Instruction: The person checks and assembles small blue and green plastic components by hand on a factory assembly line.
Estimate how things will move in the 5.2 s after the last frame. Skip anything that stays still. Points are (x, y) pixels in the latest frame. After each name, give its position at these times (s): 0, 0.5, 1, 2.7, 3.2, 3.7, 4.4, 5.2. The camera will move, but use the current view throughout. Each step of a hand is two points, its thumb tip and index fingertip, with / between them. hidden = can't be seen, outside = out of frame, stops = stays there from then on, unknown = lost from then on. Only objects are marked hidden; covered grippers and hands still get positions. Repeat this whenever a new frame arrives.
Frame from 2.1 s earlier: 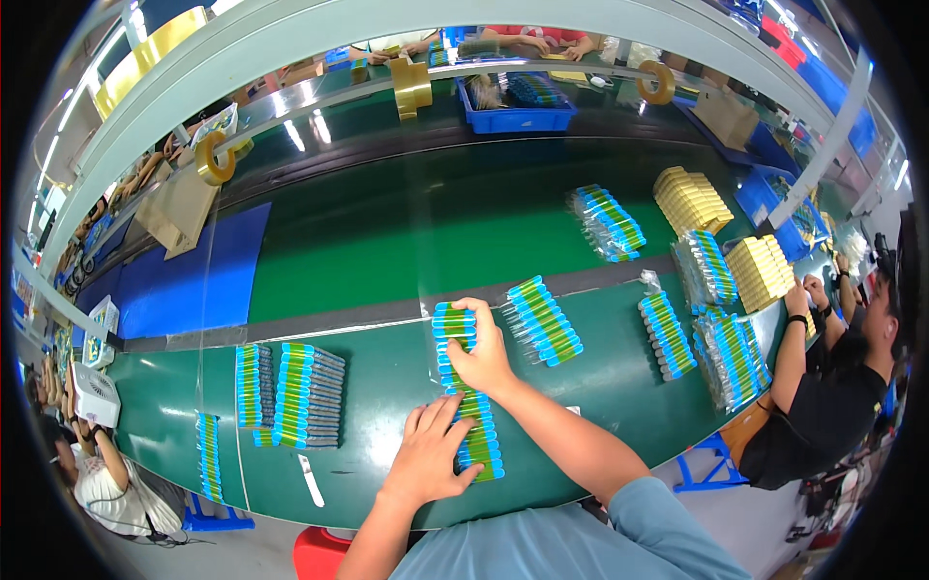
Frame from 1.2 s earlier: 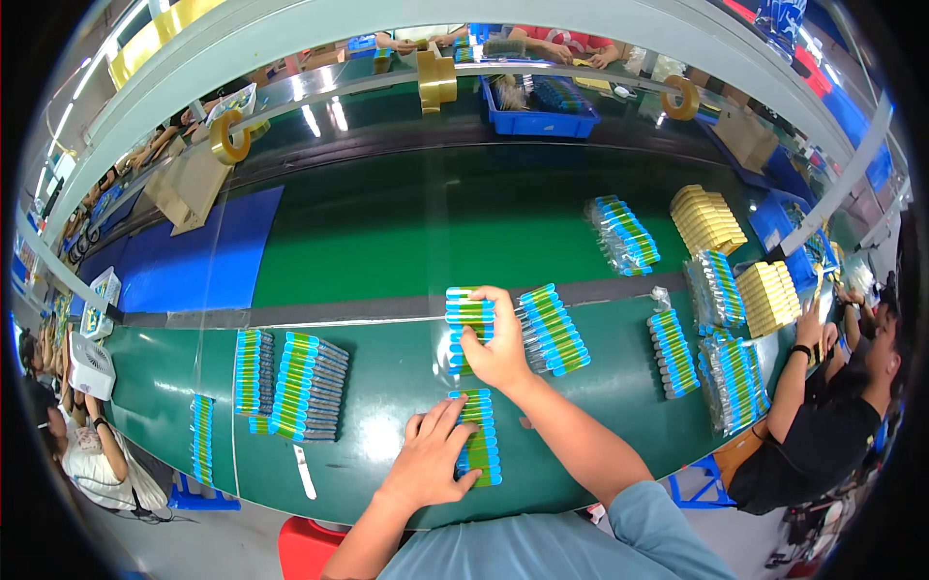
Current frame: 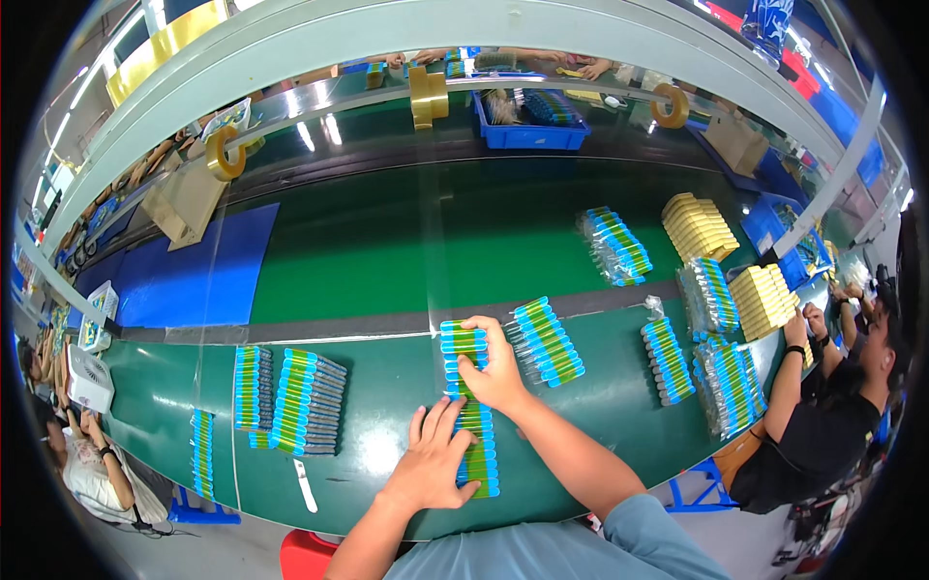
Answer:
blue and green component strip: hidden hidden hidden (678, 329) (556, 339) (452, 276) stops
left hand: (478, 482)/(473, 442) (478, 482)/(468, 446) (475, 484)/(467, 449) (476, 485)/(476, 437) (480, 439)/(484, 407) (480, 376)/(474, 338) (480, 373)/(472, 335) (471, 361)/(450, 304)
right hand: (463, 357)/(468, 324) (463, 325)/(449, 286) (445, 332)/(455, 302) (657, 353)/(671, 350) (558, 300)/(562, 289) (467, 249)/(474, 239) (472, 241)/(475, 229) (484, 283)/(491, 272)

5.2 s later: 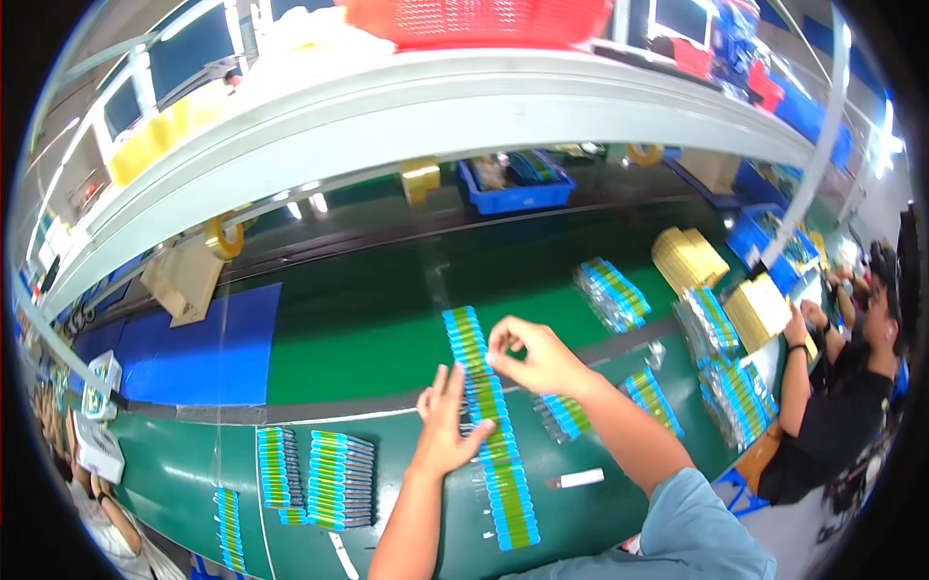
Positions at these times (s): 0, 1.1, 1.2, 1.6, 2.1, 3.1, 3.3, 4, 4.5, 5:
blue and green component strip: (509, 505) (504, 521) (505, 524) (507, 523) (507, 529) (578, 419) (585, 383) (590, 376) (576, 379) (570, 371)
blue and green component strip: (488, 420) (479, 435) (480, 438) (483, 440) (496, 439) (499, 431) (503, 431) (573, 435) stops
small white-handled knife: (578, 478) (574, 468) (559, 467) (511, 485) (521, 490) (630, 399) (633, 359) (625, 336) (607, 341) (579, 355)
left hand: (493, 425)/(468, 375) (470, 491)/(438, 448) (471, 494)/(447, 449) (480, 505)/(468, 470) (494, 514)/(476, 465) (475, 466)/(462, 453) (491, 434)/(482, 431) (545, 383)/(541, 375) (536, 373)/(535, 352) (528, 370)/(537, 356)
right hand: (499, 353)/(504, 342) (581, 472)/(585, 470) (568, 469)/(572, 467) (531, 485)/(525, 481) (534, 492)/(529, 487) (586, 420)/(606, 403) (594, 377)/(617, 364) (597, 377)/(617, 350) (581, 387)/(600, 361) (567, 367)/(592, 363)

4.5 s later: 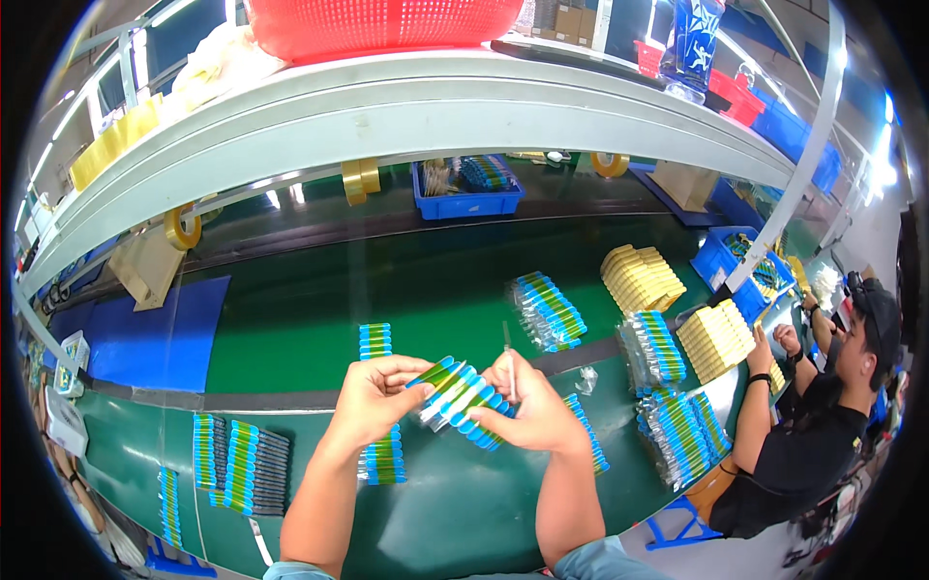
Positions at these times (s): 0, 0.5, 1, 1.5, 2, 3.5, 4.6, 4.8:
blue and green component strip: (464, 400) (457, 390) (462, 390) (455, 393) (437, 388) (444, 380) (421, 409) (404, 448)
small white-handled knife: (509, 362) (476, 374) (485, 365) (481, 368) (497, 400) (505, 352) (544, 345) (521, 379)
left hand: (431, 387)/(433, 366) (421, 384)/(434, 371) (426, 388)/(440, 374) (432, 396)/(434, 376) (425, 398)/(421, 375) (393, 373)/(373, 328) (404, 431)/(391, 417) (391, 447)/(380, 434)
right hand: (475, 409)/(498, 383) (461, 385)/(489, 384) (458, 388)/(486, 384) (446, 387)/(482, 387) (440, 385)/(490, 390) (460, 382)/(478, 370) (479, 378)/(512, 357) (472, 433)/(506, 396)

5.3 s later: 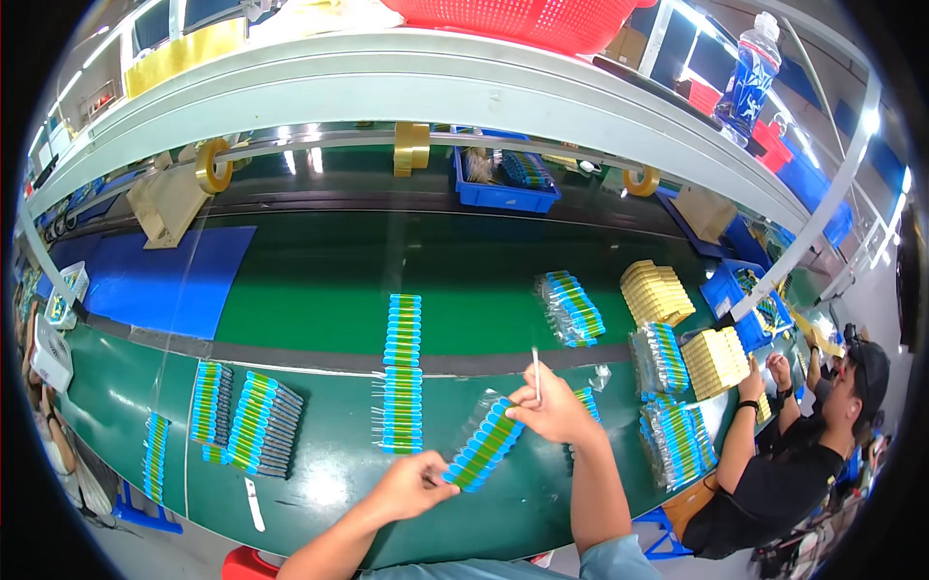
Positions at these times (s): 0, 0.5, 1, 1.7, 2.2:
blue and green component strip: (485, 441) (510, 394) stops
blue and green component strip: (402, 410) (402, 410) (404, 423) (402, 470) (398, 490)
blue and green component strip: (404, 331) (404, 331) (405, 345) (403, 401) (390, 405)
small white-handled knife: (536, 374) (496, 341) (493, 429) (433, 471) (494, 486)
left hand: (459, 492)/(450, 477) (396, 377)/(376, 356) (395, 405)/(376, 350) (395, 486)/(395, 458) (396, 492)/(395, 435)
right hand: (515, 409)/(527, 383) (499, 363)/(510, 357) (492, 437)/(495, 431) (442, 476)/(439, 468) (491, 484)/(481, 479)

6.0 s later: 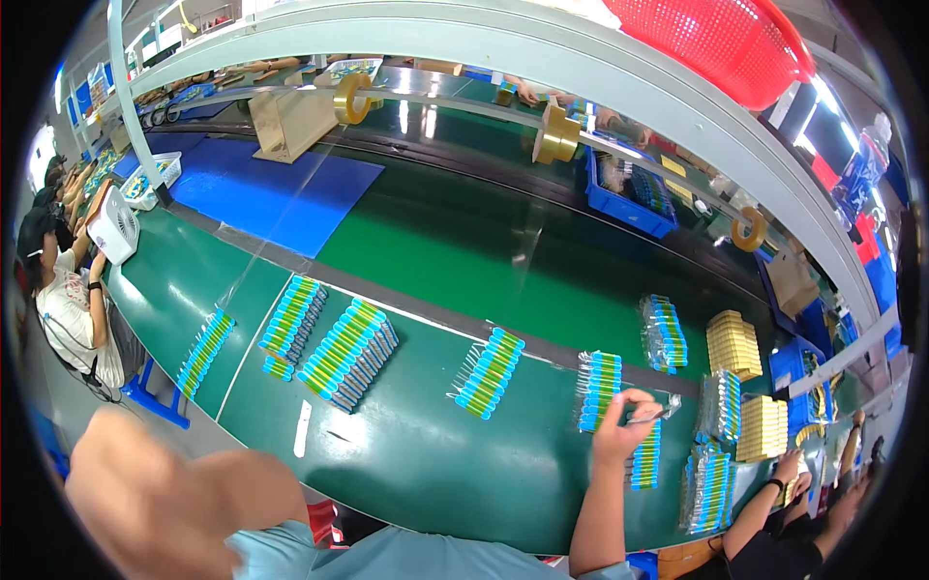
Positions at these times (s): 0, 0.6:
small white-handled knife: (649, 416) (561, 475)
left hand: outside/(273, 579) (462, 419)/(473, 400)
right hand: (626, 397)/(638, 412) (562, 480)/(581, 476)

